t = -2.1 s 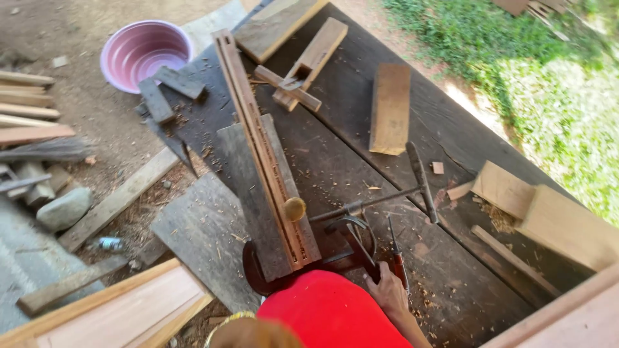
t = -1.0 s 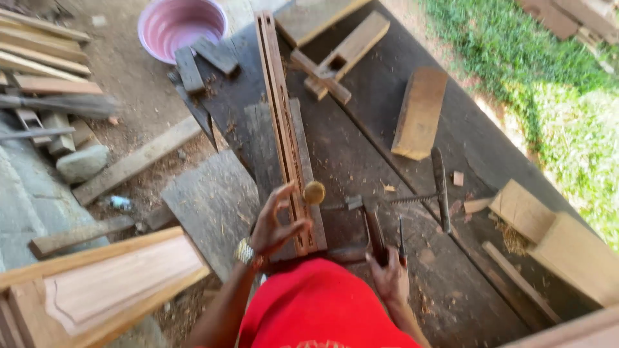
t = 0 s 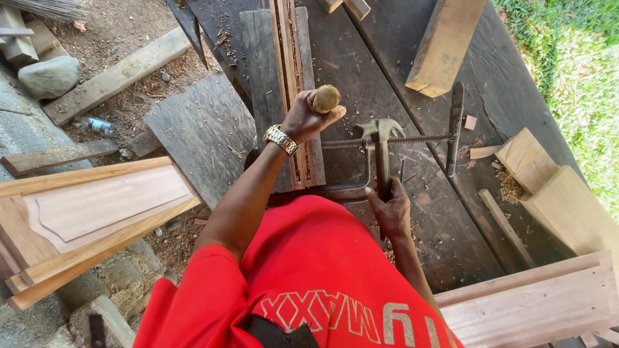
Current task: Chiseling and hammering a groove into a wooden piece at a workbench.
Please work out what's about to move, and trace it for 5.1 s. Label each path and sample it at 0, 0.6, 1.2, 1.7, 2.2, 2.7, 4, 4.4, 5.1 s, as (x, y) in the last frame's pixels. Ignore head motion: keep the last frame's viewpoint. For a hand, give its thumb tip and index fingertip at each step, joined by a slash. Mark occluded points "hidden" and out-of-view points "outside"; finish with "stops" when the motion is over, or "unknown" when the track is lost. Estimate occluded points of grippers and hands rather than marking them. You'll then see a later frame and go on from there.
claw hammer: (382, 159) (395, 152) (402, 146) (388, 137) (382, 140) (360, 146) (377, 148) (386, 145) (387, 142)
wooden-handled chisel: (325, 101) (326, 106) (327, 110) (326, 119) (322, 121) hidden (321, 107) (326, 110) (327, 116)
left hand: (344, 113)/(334, 112) (345, 117)/(336, 115) (346, 122)/(338, 115) (343, 131)/(338, 120) (339, 134)/(336, 124) (335, 137)/(333, 128) (336, 117)/(332, 111) (333, 122)/(334, 115) (341, 128)/(340, 117)
right hand: (367, 190)/(377, 186) (376, 185)/(388, 175) (381, 181)/(397, 171) (380, 174)/(395, 168) (371, 180)/(389, 166) (376, 183)/(382, 168) (376, 183)/(386, 174) (380, 180)/(393, 170) (383, 177)/(397, 173)

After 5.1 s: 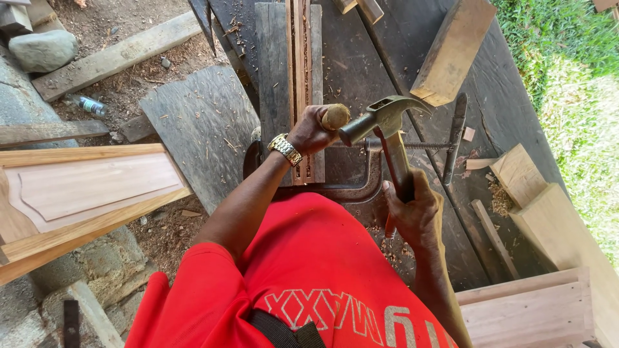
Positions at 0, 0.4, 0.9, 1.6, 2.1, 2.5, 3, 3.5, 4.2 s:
claw hammer: (394, 150) (405, 144) (385, 154) (364, 153) (363, 160) (387, 169) (417, 166) (376, 160) (369, 166)
wooden-handled chisel: (334, 118) (335, 121) (333, 129) (320, 125) (324, 121) (328, 119) (334, 133) (333, 135) (326, 143)
left hand: (347, 131)/(347, 120) (348, 137)/(349, 125) (346, 143)/(346, 133) (339, 145)/(336, 139) (342, 156)/(339, 152) (346, 131)/(338, 127) (350, 146)/(345, 138) (348, 154)/(344, 145) (341, 152)/(340, 147)
right hand: (387, 184)/(401, 181) (395, 180)/(411, 180) (387, 182)/(400, 182) (379, 191)/(386, 179) (376, 196)/(382, 176) (375, 195)/(394, 194) (391, 189)/(410, 188) (379, 185)/(394, 185) (379, 197)/(386, 184)

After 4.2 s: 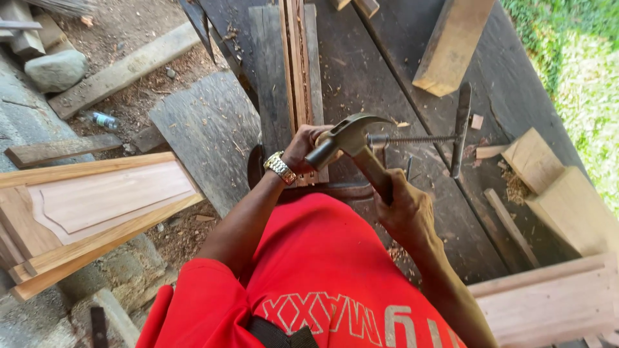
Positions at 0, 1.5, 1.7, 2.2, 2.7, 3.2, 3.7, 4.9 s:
claw hammer: (366, 159) (382, 147) (386, 146) (360, 149) (360, 151) (368, 156) (380, 151) (384, 170)
wooden-handled chisel: (322, 139) (329, 126) (327, 129) (325, 128) (322, 128) (334, 156) (325, 119) (326, 142)
left hand: (338, 147)/(337, 142) (344, 141)/(344, 131) (341, 140)/(340, 132) (342, 144)/(341, 136) (341, 147)/(341, 137) (335, 142)/(331, 147) (337, 132)/(335, 127) (340, 151)/(337, 145)
right hand: (378, 191)/(383, 177) (381, 179)/(392, 169) (383, 178)/(395, 173) (371, 181)/(378, 173) (379, 185)/(382, 172) (377, 182)/(385, 172) (379, 179)/(388, 171) (385, 184)/(393, 173)

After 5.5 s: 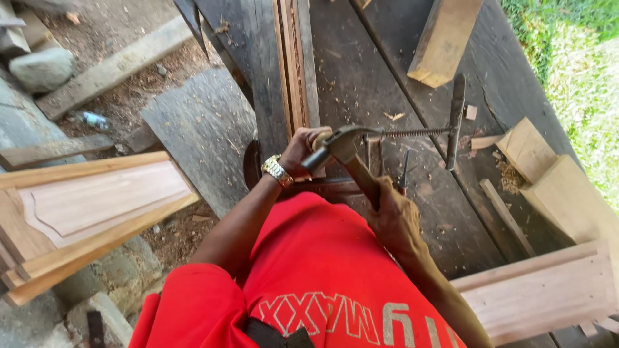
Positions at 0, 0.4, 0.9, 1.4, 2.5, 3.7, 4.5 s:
claw hammer: (356, 168) (357, 160) (361, 156) (353, 165) (385, 157) (401, 185) (363, 177)
wooden-handled chisel: (320, 140) (318, 135) hidden hidden (328, 124) (326, 150) (322, 154)
left hand: (337, 154)/(337, 145) (332, 145)/(333, 142) (339, 155)/(334, 148) (339, 165)/(338, 152) (345, 136)/(342, 126) (343, 160)/(333, 153) (332, 149)/(332, 156)
right hand: (371, 196)/(377, 181) (374, 201)/(379, 187) (378, 201)/(384, 184) (369, 200)/(377, 181) (377, 190)/(393, 186) (383, 187)/(400, 181) (374, 207)/(381, 186)

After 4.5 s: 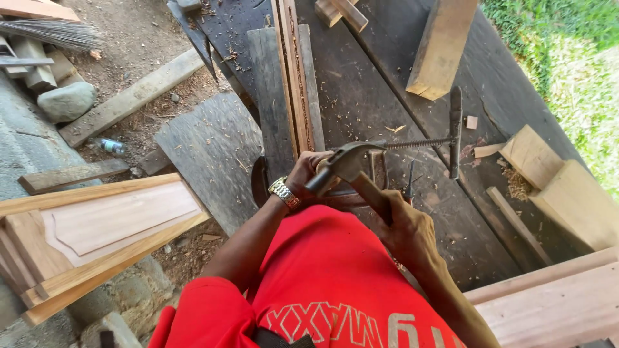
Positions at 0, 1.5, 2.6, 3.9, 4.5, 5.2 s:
claw hammer: (364, 186) (388, 172) (387, 169) outside outside outside
wooden-handled chisel: (324, 165) (283, 96) outside outside outside outside
left hand: (333, 160)/(334, 167) (314, 99)/(311, 102) outside outside outside outside
right hand: (376, 216)/(381, 195) (379, 189)/(398, 184) (379, 184)/(396, 184) outside outside outside

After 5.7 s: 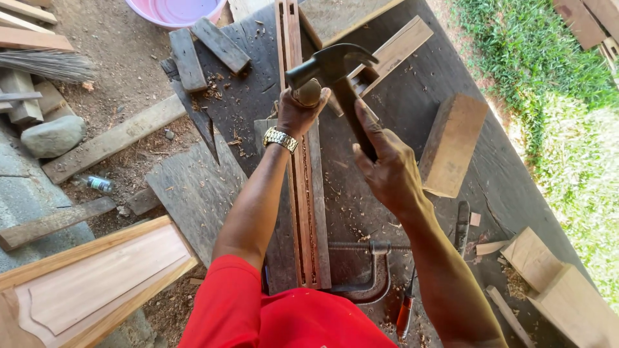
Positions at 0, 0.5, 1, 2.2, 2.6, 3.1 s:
claw hammer: (346, 97) (378, 130) (380, 130) (333, 113) (330, 112) (373, 124)
wooden-handled chisel: (306, 93) (292, 68) (295, 80) (300, 99) (298, 101) (279, 70)
left hand: (327, 93)/(320, 87) (316, 76)/(309, 81) (319, 86)/(312, 89) (317, 96)/(308, 84) (315, 98)/(310, 95) (304, 79)/(300, 83)
right hand: (356, 151)/(363, 105) (376, 182)/(395, 137) (377, 185)/(397, 139) (348, 162)/(347, 115) (344, 157)/(346, 112) (371, 176)/(387, 133)

